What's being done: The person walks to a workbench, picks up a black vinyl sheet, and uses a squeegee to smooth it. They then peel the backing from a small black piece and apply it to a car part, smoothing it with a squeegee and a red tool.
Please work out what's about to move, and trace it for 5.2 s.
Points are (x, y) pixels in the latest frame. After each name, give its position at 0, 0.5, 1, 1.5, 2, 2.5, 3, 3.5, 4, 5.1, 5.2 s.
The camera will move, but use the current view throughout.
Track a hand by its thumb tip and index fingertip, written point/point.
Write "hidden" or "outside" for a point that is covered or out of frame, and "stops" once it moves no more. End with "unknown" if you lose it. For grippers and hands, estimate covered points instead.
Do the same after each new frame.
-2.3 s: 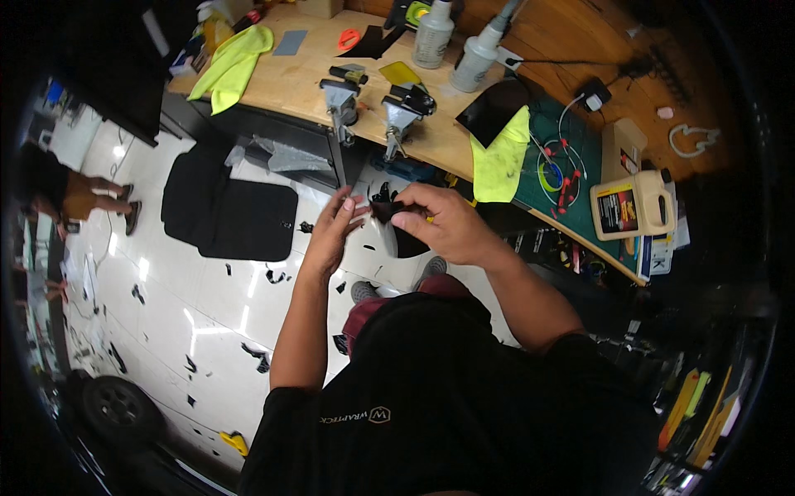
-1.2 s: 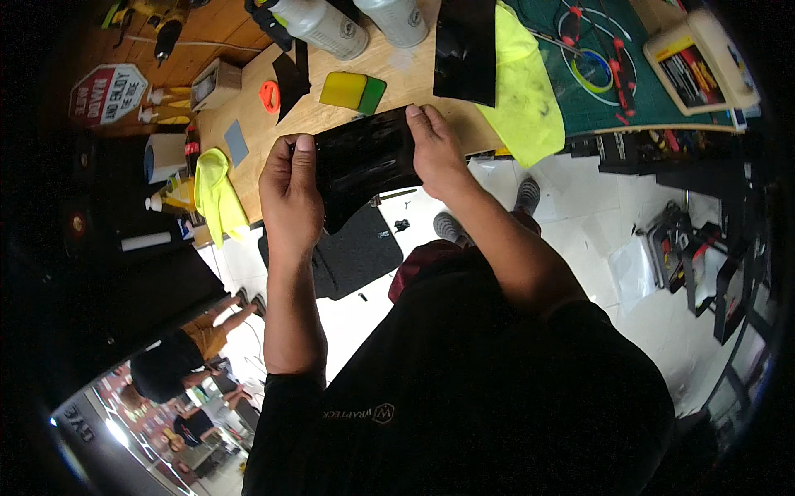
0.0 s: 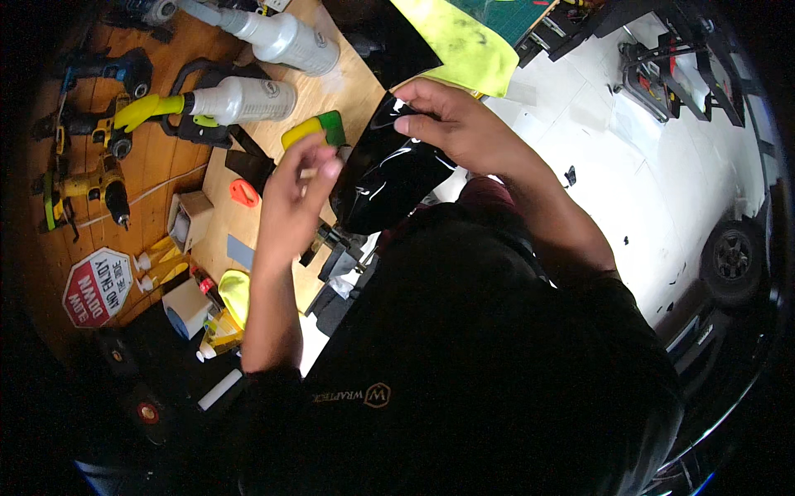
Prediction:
glossy black vinyl sheet: (388, 170) (385, 172) (381, 169) (383, 173) (387, 170) (383, 175) (377, 187) (374, 185) stops
left hand: (340, 160)/(330, 140) (367, 163)/(358, 166) (364, 152)/(352, 163) (373, 131)/(365, 150) (370, 129)/(358, 154) (371, 132)/(364, 152) (365, 147)/(351, 165) (365, 142)/(348, 158) (361, 144)/(355, 134) (401, 218)/(388, 217) (398, 218)/(386, 217)
right hand: (399, 124)/(391, 103) (413, 176)/(408, 160) (412, 173)/(411, 180) (410, 153)/(400, 167) (417, 168)/(398, 178) (418, 165)/(398, 175) (406, 189)/(393, 199) (407, 174)/(397, 194) (406, 175)/(398, 202) (354, 153)/(320, 150) (354, 155)/(322, 154)

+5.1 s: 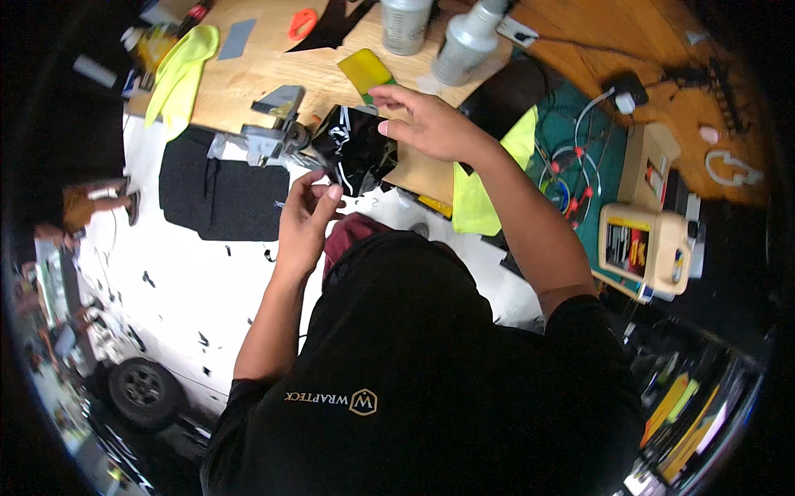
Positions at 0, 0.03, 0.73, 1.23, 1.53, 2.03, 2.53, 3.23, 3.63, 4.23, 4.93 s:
glossy black vinyl sheet: (354, 149) (356, 148) (343, 149) (376, 156) (363, 159) (365, 148) (364, 150) (370, 151) (369, 143) (365, 153) (358, 143)
left hand: (334, 187)/(326, 174) (334, 185)/(326, 172) (314, 165)/(308, 164) (381, 205)/(370, 189) (338, 174)/(325, 159) (349, 164)/(349, 167) (355, 174)/(350, 172) (345, 166)/(344, 166) (338, 157)/(338, 160) (341, 172)/(340, 175) (333, 153)/(331, 150)
right hand: (381, 126)/(375, 94) (379, 126)/(371, 97) (361, 118)/(360, 115) (395, 147)/(352, 110) (363, 153)/(342, 132) (358, 147)/(350, 135) (352, 152)/(332, 139) (349, 149)/(343, 136) (341, 141)/(339, 128) (339, 152)/(337, 142) (323, 139)/(323, 138)

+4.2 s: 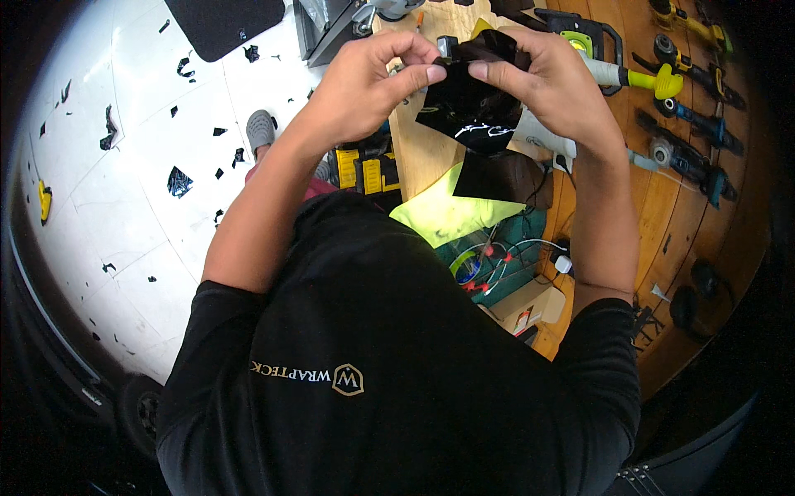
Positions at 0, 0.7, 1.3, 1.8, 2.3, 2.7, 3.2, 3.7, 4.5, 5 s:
glossy black vinyl sheet: (473, 97) (474, 83) (469, 84) (463, 66) (443, 88) (443, 91) (438, 89) (435, 85) (476, 105) (470, 102)
left hand: (442, 77)/(426, 75) (448, 58)/(438, 51) (451, 60)/(430, 26) (404, 78)/(394, 39) (506, 94)/(497, 70) (506, 85)/(491, 62) (501, 72)/(481, 57) (492, 56)/(476, 45) (496, 94)/(511, 91) (506, 89)/(512, 82)
right hand: (475, 69)/(472, 61) (479, 45)/(469, 42) (472, 49)/(474, 49) (524, 61)/(503, 58) (482, 96)/(475, 87) (481, 104)/(474, 83) (464, 97)/(452, 79) (461, 92)/(452, 80) (470, 135)/(470, 126) (474, 117)/(471, 105)

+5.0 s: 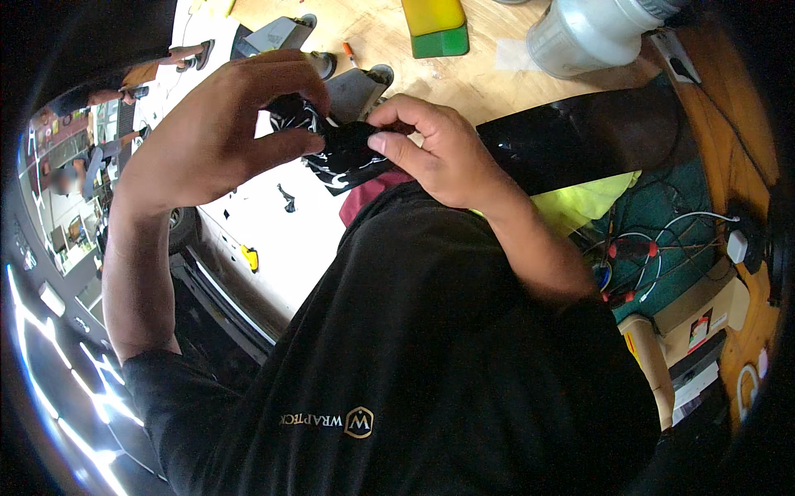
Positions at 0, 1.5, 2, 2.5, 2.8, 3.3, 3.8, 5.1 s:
glossy black vinyl sheet: (338, 149) (331, 134) (326, 132) (330, 132) (327, 132) (328, 135) (320, 134) (329, 144)
left hand: (312, 133)/(319, 112) (308, 90)/(297, 92) (309, 84)/(298, 87) (315, 86)/(311, 79) (308, 83)/(297, 81) (306, 89)/(294, 93) (303, 95)/(294, 101) (311, 112)/(295, 107)
right hand: (374, 145)/(375, 128) (367, 128)/(366, 116) (358, 123)/(353, 98) (356, 115)/(368, 107) (346, 104)/(358, 103) (343, 101)/(352, 98) (339, 113)/(349, 104) (358, 148)/(365, 134)

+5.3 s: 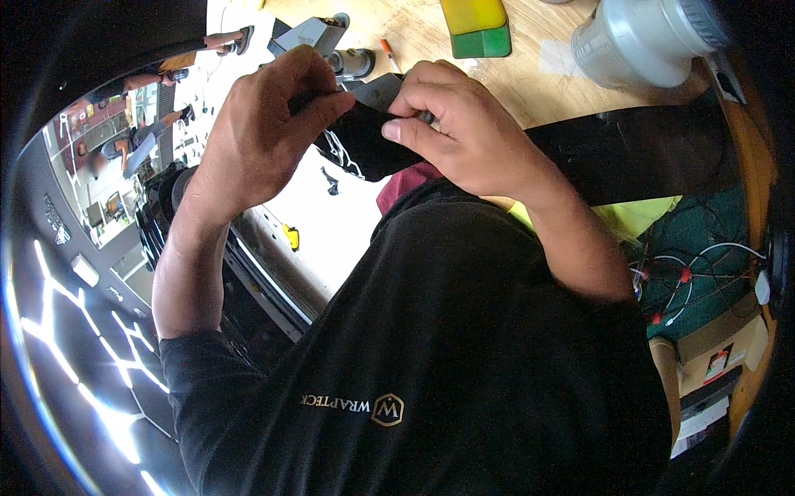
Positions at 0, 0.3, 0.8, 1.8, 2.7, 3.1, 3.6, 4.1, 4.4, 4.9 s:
glossy black vinyl sheet: (368, 143) (355, 137) (352, 140) (365, 138) (366, 135) (373, 135) (380, 138) (367, 132) (364, 133) (376, 141)
left hand: (339, 102)/(321, 99) (333, 88)/(320, 86) (332, 95)/(314, 99) (341, 92)/(332, 95) (332, 86)/(346, 74) (330, 107)/(349, 99) (331, 116)/(354, 109) (327, 113)/(347, 104) (325, 109)/(349, 103) (335, 121)/(359, 115)
right hand: (391, 134)/(403, 124) (380, 117)/(393, 112) (377, 112)/(390, 102) (373, 114)/(390, 107) (370, 109)/(397, 90) (371, 101)/(393, 82) (433, 138)/(445, 129) (410, 126)/(420, 108) (493, 55)/(506, 46) (499, 30)/(526, 12)

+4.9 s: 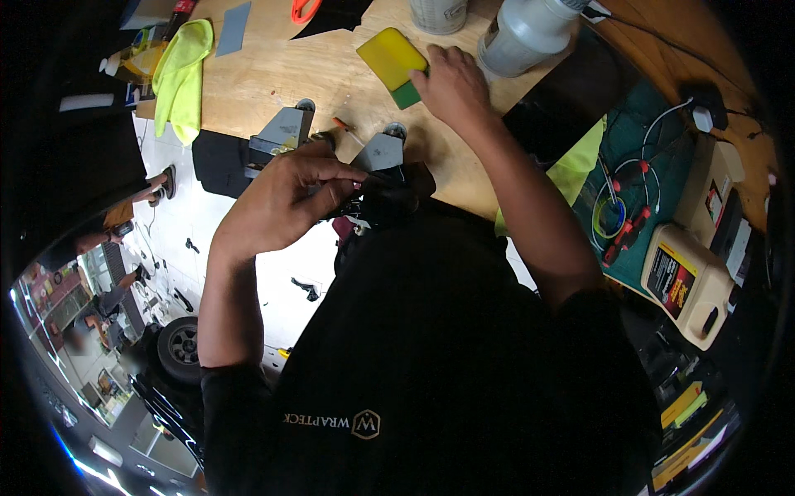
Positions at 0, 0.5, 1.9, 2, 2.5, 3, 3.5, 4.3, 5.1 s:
glossy black vinyl sheet: (388, 193) (384, 194) (364, 203) stops
red squeegee with dark felt edge: hidden hidden hidden hidden hidden (310, 286) (424, 269) (406, 193) (350, 171)
left hand: (344, 192)/(359, 180) (344, 187)/(357, 179) (359, 238)/(353, 242) (358, 248)/(354, 252) (377, 254)/(381, 245) (304, 292)/(305, 294) (442, 288)/(430, 269) (416, 276)/(402, 260) (374, 256)/(352, 240)
right hand: (417, 75)/(430, 51) (406, 77)/(425, 51) (541, 284)/(541, 273) (532, 285)/(534, 273) (460, 265)/(468, 244) (374, 302)/(369, 271) (444, 290)/(425, 225) (432, 196)/(409, 174) (395, 179)/(403, 171)

